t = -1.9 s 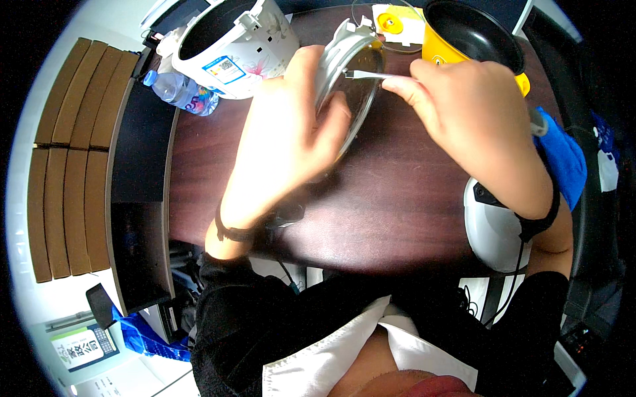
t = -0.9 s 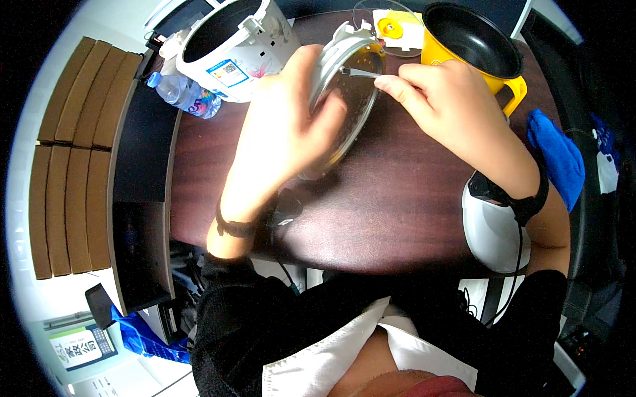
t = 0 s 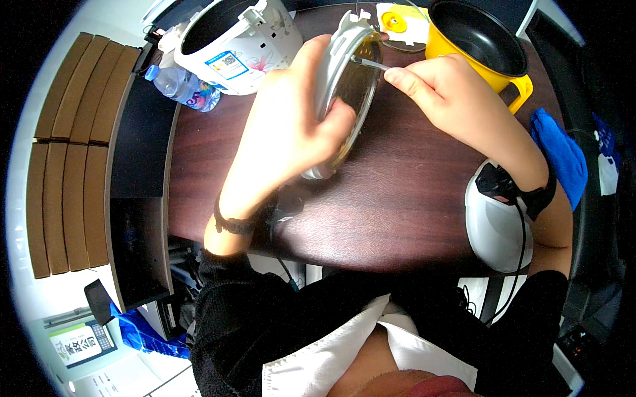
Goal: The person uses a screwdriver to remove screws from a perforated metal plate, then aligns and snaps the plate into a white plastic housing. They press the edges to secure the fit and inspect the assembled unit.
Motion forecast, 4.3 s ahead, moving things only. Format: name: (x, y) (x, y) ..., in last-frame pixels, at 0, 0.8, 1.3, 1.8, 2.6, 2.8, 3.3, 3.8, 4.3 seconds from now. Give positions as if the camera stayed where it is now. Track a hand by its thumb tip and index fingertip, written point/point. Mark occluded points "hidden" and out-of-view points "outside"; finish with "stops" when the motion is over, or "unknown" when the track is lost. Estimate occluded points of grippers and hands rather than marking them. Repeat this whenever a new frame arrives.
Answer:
perforated metal plate with white rim: (348, 96) (347, 95) (335, 91) (339, 89) (340, 86) (341, 86) (337, 84) (330, 84) (330, 86)
screwdriver with gray and white handle: (412, 77) (412, 86) (420, 62) (422, 55) (428, 63) (427, 59) (436, 57) (426, 59) (428, 57)
left hand: (337, 104)/(328, 41) (341, 94)/(329, 39) (331, 64)/(308, 52) (338, 61)/(316, 49) (335, 59)/(310, 43) (338, 62)/(312, 45) (294, 84)/(279, 76) (314, 68)/(307, 51) (318, 85)/(298, 43)
right hand: (382, 78)/(416, 93) (378, 77)/(414, 108) (391, 56)/(407, 77) (397, 60)/(398, 32) (396, 69)/(397, 46) (395, 65)/(402, 44) (412, 67)/(420, 53) (398, 67)/(400, 41) (397, 59)/(416, 61)

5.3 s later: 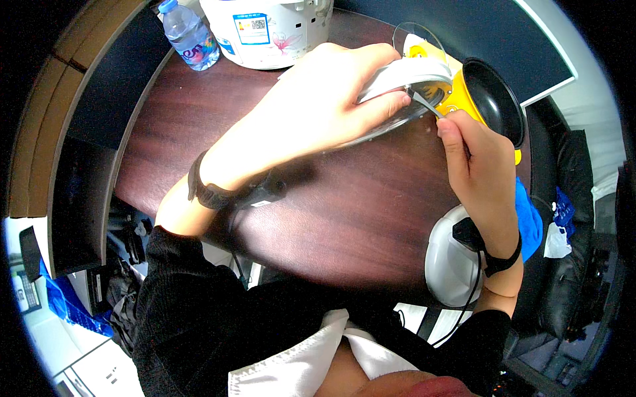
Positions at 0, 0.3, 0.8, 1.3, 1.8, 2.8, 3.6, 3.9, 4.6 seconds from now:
perforated metal plate with white rim: (383, 111) (398, 101) (395, 101) (392, 107) (378, 93) (368, 53) (397, 68) (426, 96) (347, 154)
screwdriver with gray and white handle: (445, 122) (442, 124) (430, 132) (434, 133) (415, 159) (407, 152) (462, 198) stops
left hand: (402, 101)/(390, 69) (397, 100)/(388, 73) (393, 95)/(380, 71) (398, 97)/(380, 74) (383, 57)/(345, 59) (351, 34)/(329, 12) (370, 40)/(351, 21) (384, 60)/(379, 48) (308, 116)/(315, 108)
right hand: (440, 122)/(446, 129) (436, 123)/(440, 141) (423, 116)/(426, 153) (424, 116)/(423, 148) (403, 153)/(414, 163) (394, 152)/(400, 144) (446, 85)/(435, 80) (478, 116)/(468, 118) (470, 252)/(479, 244)

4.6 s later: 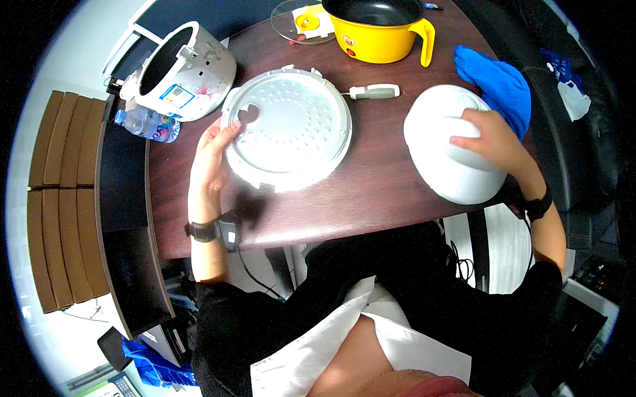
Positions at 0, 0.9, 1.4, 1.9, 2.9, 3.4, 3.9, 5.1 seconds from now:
perforated metal plate with white rim: (287, 128) (272, 90) (248, 133) hidden hidden hidden hidden (291, 105)
white plastic lid housing: (455, 144) (397, 49) (318, 97) (339, 98) (334, 86) (303, 93) (309, 100) (315, 99)
left hand: (237, 122)/(245, 114) (222, 58)/(242, 47) (238, 47)/(271, 47) (285, 79)/(307, 61) (314, 119)/(297, 64) (281, 103)/(270, 48) (260, 76)/(276, 88) (276, 81)/(313, 78)
right hand: (456, 139)/(466, 127) (401, 14)/(387, 19) (351, 142)/(361, 102) (367, 133)/(361, 118) (372, 85)/(357, 21) (334, 86)/(333, 40) (354, 66)/(328, 27) (334, 87)/(341, 47)

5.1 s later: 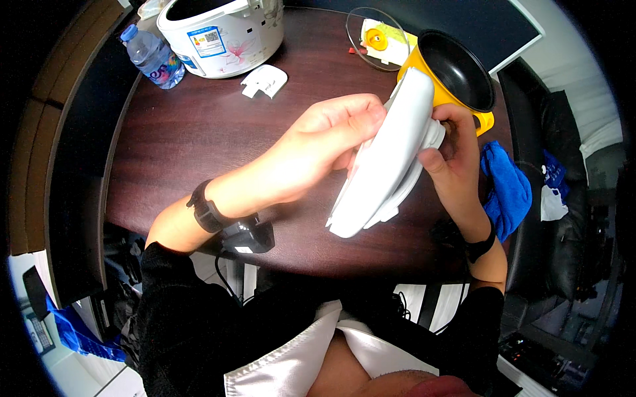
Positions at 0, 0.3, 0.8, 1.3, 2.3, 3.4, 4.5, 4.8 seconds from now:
perforated metal plate with white rim: (366, 147) (368, 169) (373, 184) (379, 172) (392, 127) (347, 147) (352, 153) (352, 138)
white plastic lid housing: (391, 154) (396, 163) (401, 184) (411, 178) (390, 181) (403, 137) (382, 147) (379, 142)
left hand: (375, 117)/(397, 129) (392, 130)/(397, 155) (405, 160)/(397, 182) (398, 154)/(396, 169) (388, 138)/(391, 156) (325, 83)/(344, 105) (342, 114)/(359, 91) (389, 181)/(361, 94)
right hand: (414, 153)/(432, 111) (431, 122)/(433, 72) (433, 115)/(408, 98) (428, 129)/(407, 97) (408, 133)/(419, 91) (405, 110)/(387, 108) (405, 92)/(371, 99) (406, 86)/(379, 105)

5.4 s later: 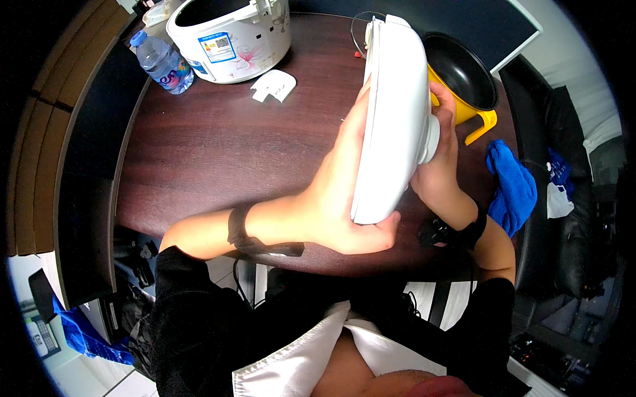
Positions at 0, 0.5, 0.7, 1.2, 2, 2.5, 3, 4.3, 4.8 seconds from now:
perforated metal plate with white rim: (369, 84) hidden hidden hidden hidden (345, 130) hidden hidden hidden
white plastic lid housing: (396, 121) (393, 98) (396, 101) (384, 108) (350, 126) (377, 137) (383, 136) (396, 131) (390, 130)
left hand: (388, 212)/(378, 90) (394, 180)/(364, 82) (400, 157)/(361, 85) (392, 135)/(359, 80) (321, 89)/(326, 78) (355, 105)/(369, 95) (370, 105)/(380, 97) (393, 175)/(385, 102) (388, 157)/(380, 92)
right hand: (443, 107)/(421, 81) (427, 115)/(446, 86) (405, 122)/(447, 90) (391, 131)/(438, 86) (359, 148)/(371, 105) (389, 159)/(414, 122) (388, 160)/(417, 124) (403, 157)/(407, 74) (389, 151)/(411, 72)

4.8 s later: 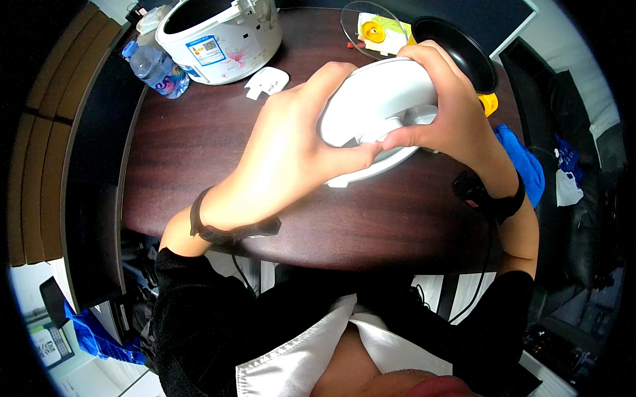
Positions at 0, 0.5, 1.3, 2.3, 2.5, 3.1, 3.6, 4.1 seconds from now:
perforated metal plate with white rim: hidden hidden hidden (337, 106) (306, 124) (311, 122) (305, 141) (294, 150)
white plastic lid housing: (378, 117) (381, 122) (360, 123) (308, 144) (305, 154) (318, 160) (314, 171) (302, 180)
left hand: (376, 145)/(362, 79) (369, 157)/(361, 90) (348, 162)/(329, 78) (269, 188)/(239, 118) (265, 190)/(232, 123) (275, 205)/(243, 132) (272, 206)/(231, 141) (266, 203)/(228, 147)
right hand: (380, 139)/(396, 56) (383, 148)/(404, 68) (377, 138)/(401, 88) (361, 183)/(371, 127) (357, 181)/(371, 127) (363, 193)/(378, 123) (354, 211)/(360, 128) (342, 213)/(353, 131)

